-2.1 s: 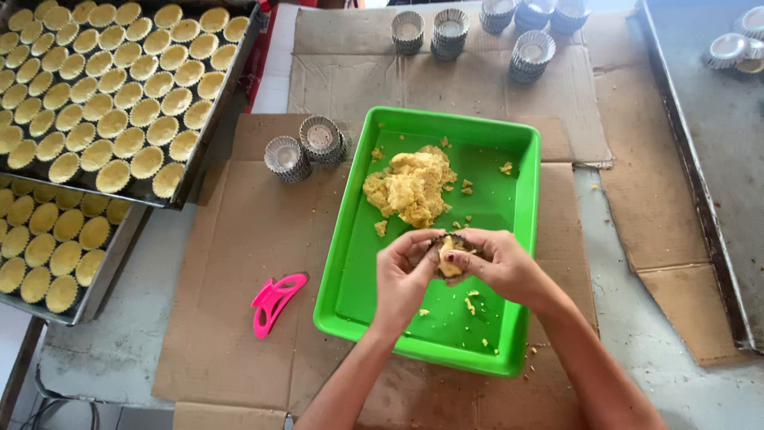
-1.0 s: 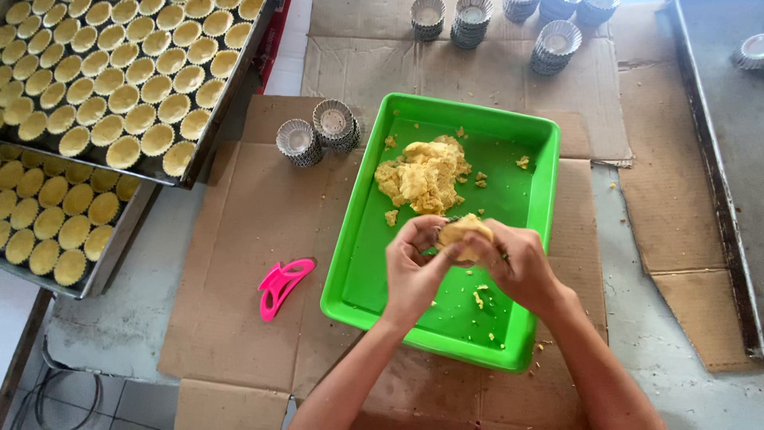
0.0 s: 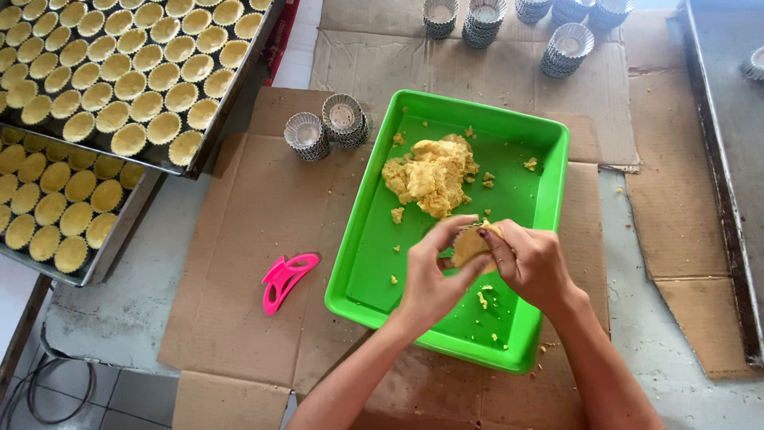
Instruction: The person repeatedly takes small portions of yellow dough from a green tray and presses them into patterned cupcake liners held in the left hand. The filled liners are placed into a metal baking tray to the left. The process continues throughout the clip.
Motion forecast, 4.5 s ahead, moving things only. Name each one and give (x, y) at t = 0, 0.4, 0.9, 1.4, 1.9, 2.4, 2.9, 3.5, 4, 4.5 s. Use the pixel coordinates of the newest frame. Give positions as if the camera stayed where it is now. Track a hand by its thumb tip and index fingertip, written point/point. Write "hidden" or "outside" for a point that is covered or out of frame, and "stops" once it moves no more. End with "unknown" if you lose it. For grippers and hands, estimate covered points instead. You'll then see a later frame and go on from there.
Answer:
fluted metal tart mold: (474, 246) (470, 247) (473, 249) (479, 245) (474, 240) (482, 252) (483, 258) (471, 251) (467, 241) outside
left hand: (488, 259)/(478, 218) (485, 253)/(469, 222) (481, 249)/(473, 231) (492, 264)/(479, 223) (482, 246)/(466, 224) (487, 255)/(481, 227) (483, 262)/(475, 212) (476, 244)/(453, 249) (457, 235)/(466, 205) (429, 210)/(437, 199)
right hand: (487, 233)/(488, 240) (488, 234)/(493, 249) (472, 246)/(480, 256) (488, 240)/(491, 251) (471, 256)/(474, 221) (481, 240)/(483, 253) (474, 269)/(468, 212) (486, 220)/(475, 247) (502, 219)/(489, 190) (624, 195)/(606, 170)

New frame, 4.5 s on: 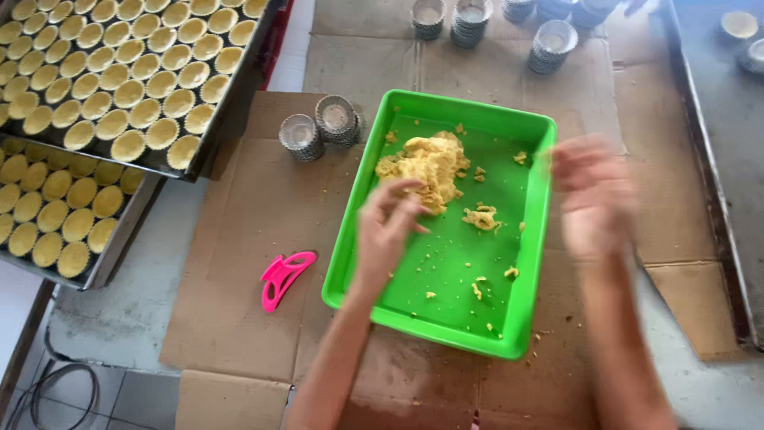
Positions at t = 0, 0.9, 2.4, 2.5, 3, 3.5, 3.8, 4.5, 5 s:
fluted metal tart mold: hidden (289, 115) (466, 217) (463, 221) (476, 220) (470, 224) (477, 226) (468, 227) (464, 231)
left hand: (418, 200)/(426, 189) (310, 97)/(281, 96) (466, 221)/(464, 191) (463, 220)/(461, 193) (490, 243)/(475, 194) (471, 230)/(453, 205) (483, 241)/(464, 195) (478, 238)/(470, 200) (472, 232)/(456, 210)
right hand: (600, 177)/(584, 155) (458, 134)/(453, 129) (463, 225)/(475, 169) (461, 226)/(449, 211) (477, 214)/(475, 216) (476, 215)/(471, 214) (478, 218)/(475, 216) (475, 222)/(479, 229) (460, 233)/(468, 202)

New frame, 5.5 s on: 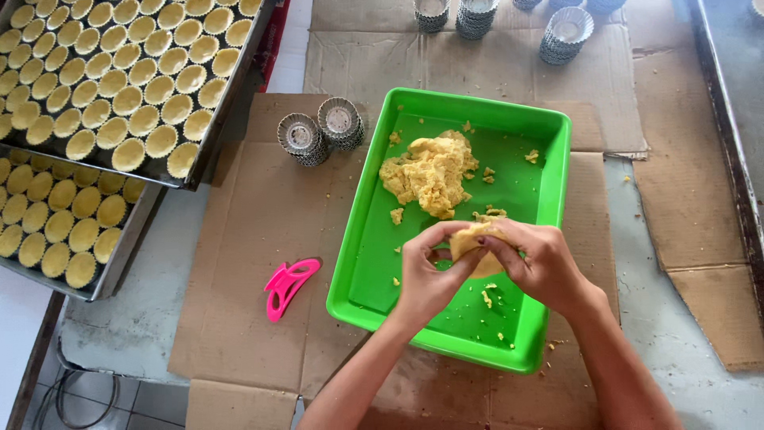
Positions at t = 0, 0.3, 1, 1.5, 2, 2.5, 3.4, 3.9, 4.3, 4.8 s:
fluted metal tart mold: (479, 247) (480, 250) (480, 248) (477, 256) (447, 235) (469, 250) hidden hidden hidden hidden
fluted metal tart mold: hidden hidden hidden hidden hidden hidden (414, 224) (410, 223) (412, 224) (461, 233)
left hand: (489, 253)/(476, 226) (485, 249)/(476, 233) (486, 258)/(470, 202) (476, 250)/(460, 233) (432, 230)/(429, 210) (504, 285)/(473, 220) (412, 217)/(420, 203) (406, 214)/(417, 201) (414, 216)/(418, 201) (448, 229)/(456, 207)
right hand: (481, 236)/(480, 243) (477, 243)/(476, 239) (465, 261)/(471, 209) (529, 195)/(498, 226) (462, 244)/(467, 212) (505, 213)/(498, 196) (713, 162)/(683, 190) (498, 236)/(479, 225) (498, 188)/(483, 181) (490, 197)/(500, 174)

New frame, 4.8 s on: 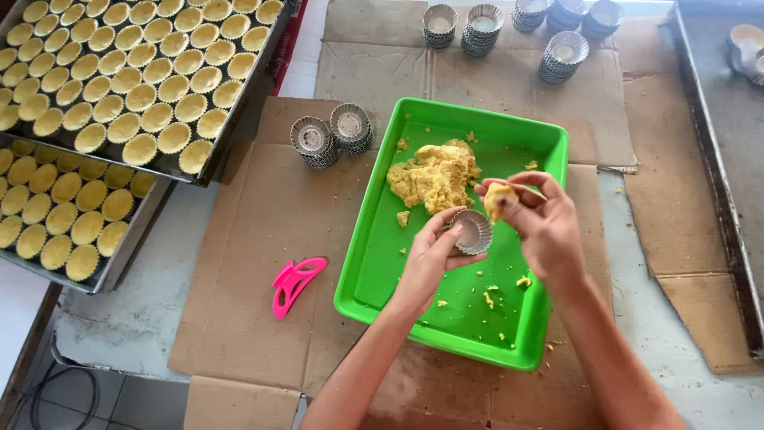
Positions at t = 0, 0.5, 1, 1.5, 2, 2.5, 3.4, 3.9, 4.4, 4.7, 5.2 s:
fluted metal tart mold: (469, 232) (470, 233) (478, 245) (485, 245) (478, 243) (485, 251) (479, 251) (483, 253) (483, 253) (496, 274) (491, 262)
left hand: (457, 227)/(464, 208) (480, 237)/(471, 205) (489, 246)/(484, 224) (489, 255)/(491, 215) (480, 246)/(471, 221) (490, 245)/(489, 224) (495, 248)/(477, 227) (489, 248)/(483, 232) (485, 260)/(477, 206) (506, 273)/(502, 219) (500, 258)/(496, 229)
right hand: (499, 197)/(508, 176) (477, 238)/(463, 215) (480, 250)/(469, 234) (491, 235)/(490, 241) (479, 238)/(482, 234) (490, 240)/(494, 253) (496, 241)/(506, 253) (482, 241)/(484, 239) (472, 268)/(472, 241) (499, 231)/(486, 216) (522, 202)/(514, 241)

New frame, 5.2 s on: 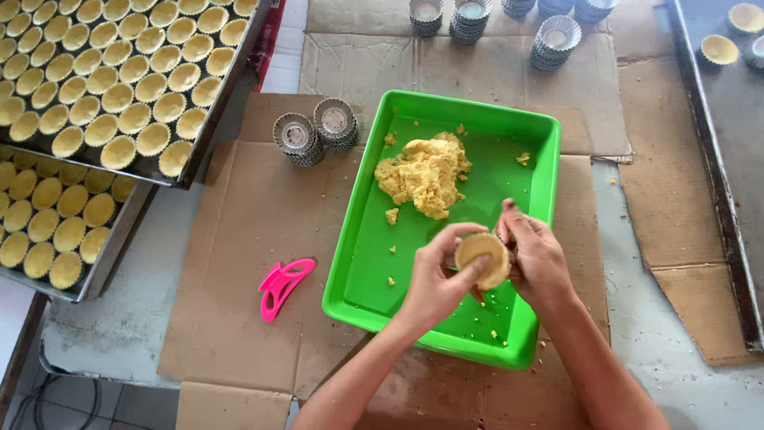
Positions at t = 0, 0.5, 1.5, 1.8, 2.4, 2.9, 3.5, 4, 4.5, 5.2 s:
fluted metal tart mold: (481, 260) (450, 258) outside stops
fluted metal tart mold: hidden hidden hidden (343, 120) (381, 146) (454, 211) (404, 192) (406, 191) (464, 215) (478, 219)
small piece of yellow dough: hidden hidden hidden hidden (477, 170) (499, 205) (472, 202) (473, 196) (533, 179) (478, 223)
left hand: (487, 260)/(482, 230) (425, 230)/(462, 234) (329, 148)/(357, 91) (350, 140)/(348, 110) (400, 140)/(399, 132) (460, 188)/(472, 185) (403, 185)/(402, 169) (417, 195)/(401, 172) (468, 224)/(465, 188) (487, 226)/(480, 189)
right hand: (510, 200)/(502, 240) (489, 222)/(475, 238) (461, 154)/(471, 135) (441, 172)/(433, 147) (485, 164)/(479, 151) (506, 177)/(489, 193) (442, 204)/(465, 186) (465, 197)/(459, 157) (524, 168)/(523, 151) (475, 218)/(465, 209)

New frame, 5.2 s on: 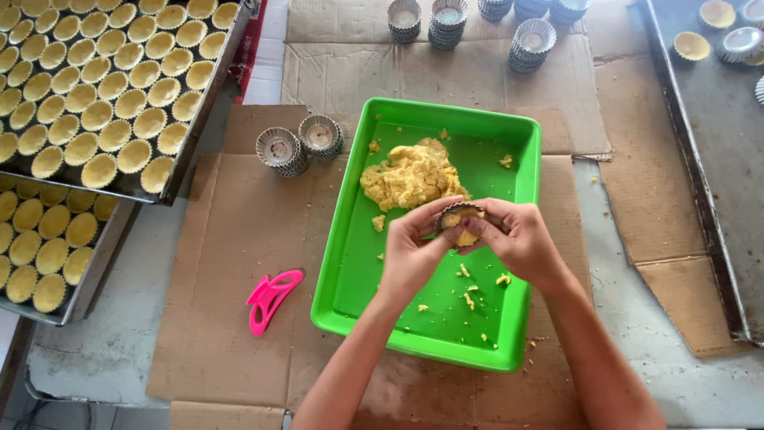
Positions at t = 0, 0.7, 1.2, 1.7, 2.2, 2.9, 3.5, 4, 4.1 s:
fluted metal tart mold: (461, 225) (460, 228) (468, 227) (464, 228) (469, 233) (465, 234) (465, 234) (476, 251) (472, 245)
small piece of yellow dough: (461, 228) (460, 231) (468, 228) (464, 229) (469, 236) (465, 235) (465, 234) (476, 251) (472, 245)
left hand: (469, 231)/(461, 194) (462, 231)/(455, 209) (477, 241)/(474, 200) (469, 226)/(453, 208) (476, 233)/(467, 211) (477, 236)/(468, 207) (469, 238)/(449, 194) (480, 253)/(466, 190) (484, 247)/(474, 213)
right hand: (457, 224)/(448, 214) (459, 231)/(451, 199) (468, 216)/(467, 223) (468, 212)/(469, 224) (465, 220)/(457, 215) (466, 220)/(464, 227) (460, 229)/(463, 219) (490, 198)/(485, 197) (504, 191)/(488, 195)

